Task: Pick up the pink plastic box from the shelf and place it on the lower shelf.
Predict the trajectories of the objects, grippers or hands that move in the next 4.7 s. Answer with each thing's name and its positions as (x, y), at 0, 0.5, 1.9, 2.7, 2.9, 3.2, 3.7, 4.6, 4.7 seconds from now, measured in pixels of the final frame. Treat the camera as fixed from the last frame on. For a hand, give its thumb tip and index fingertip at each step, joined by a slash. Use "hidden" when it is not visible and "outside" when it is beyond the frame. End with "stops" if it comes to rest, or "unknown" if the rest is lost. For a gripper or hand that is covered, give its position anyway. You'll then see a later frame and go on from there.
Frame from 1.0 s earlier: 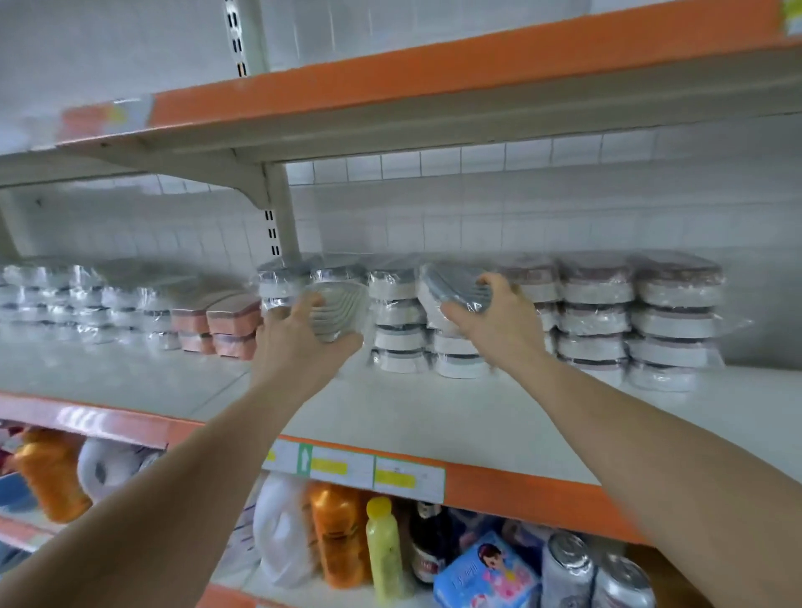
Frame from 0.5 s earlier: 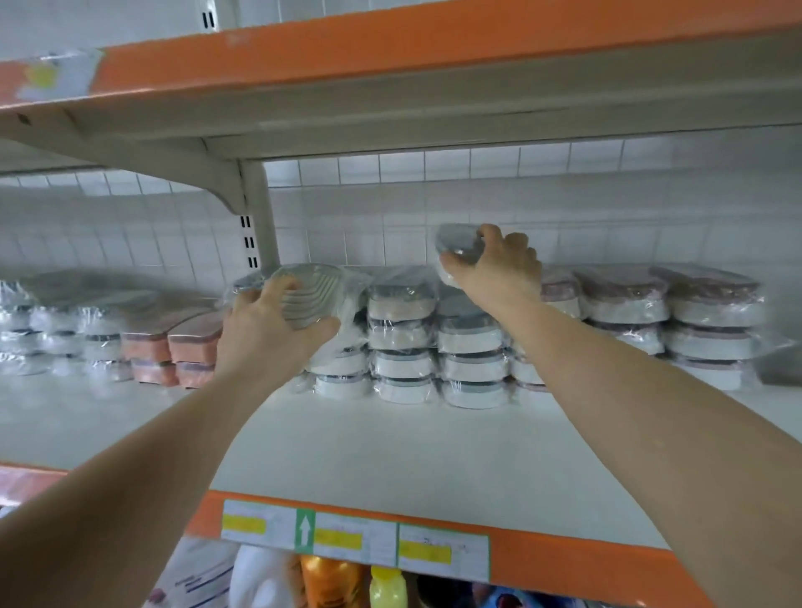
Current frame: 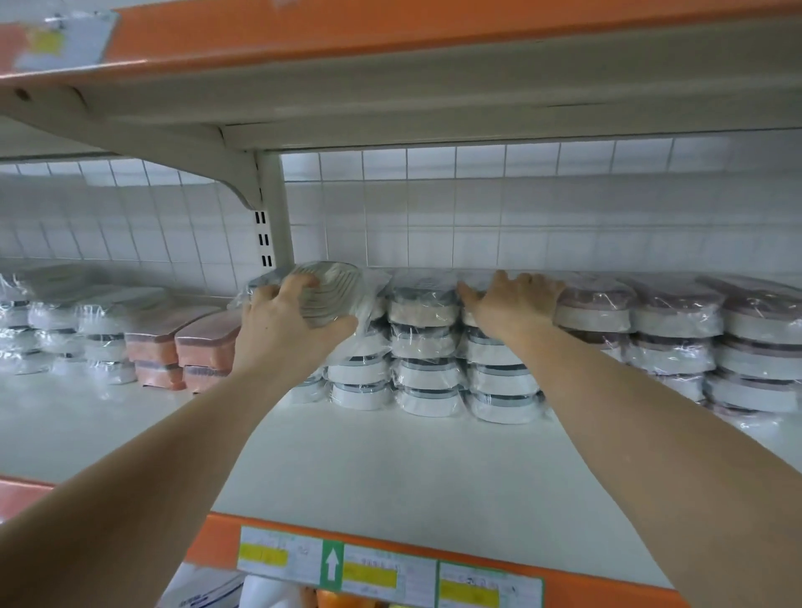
green ribbed plastic box in clear wrap: (328, 295) (168, 331) (87, 276) (104, 294) stops
left hand: (350, 315)/(319, 272) (152, 371)/(127, 307) outside outside/(1, 288) outside/(29, 294) outside/(54, 347) unknown
right hand: (461, 284)/(508, 287) (154, 320)/(178, 348) (16, 290)/(59, 264) (8, 307)/(52, 264) (18, 334)/(77, 290) (2, 452)/(123, 382) unknown

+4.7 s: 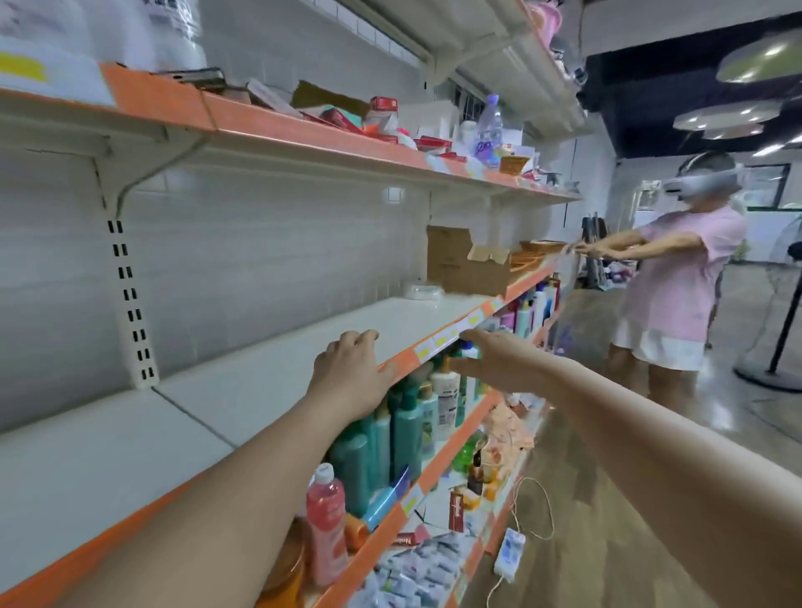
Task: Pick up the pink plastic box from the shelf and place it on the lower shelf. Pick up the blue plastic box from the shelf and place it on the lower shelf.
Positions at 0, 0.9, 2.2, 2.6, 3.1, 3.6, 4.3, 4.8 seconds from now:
green ribbed plastic box in clear wrap: (425, 291) (425, 291) (362, 301) (250, 392) outside hidden hidden hidden
left hand: (394, 356)/(374, 327) (420, 288)/(404, 283) (365, 310)/(332, 295) (267, 440)/(163, 432) unknown
right hand: (444, 360)/(457, 326) (444, 290)/(446, 282) (377, 303)/(359, 284) (283, 393)/(237, 352) unknown

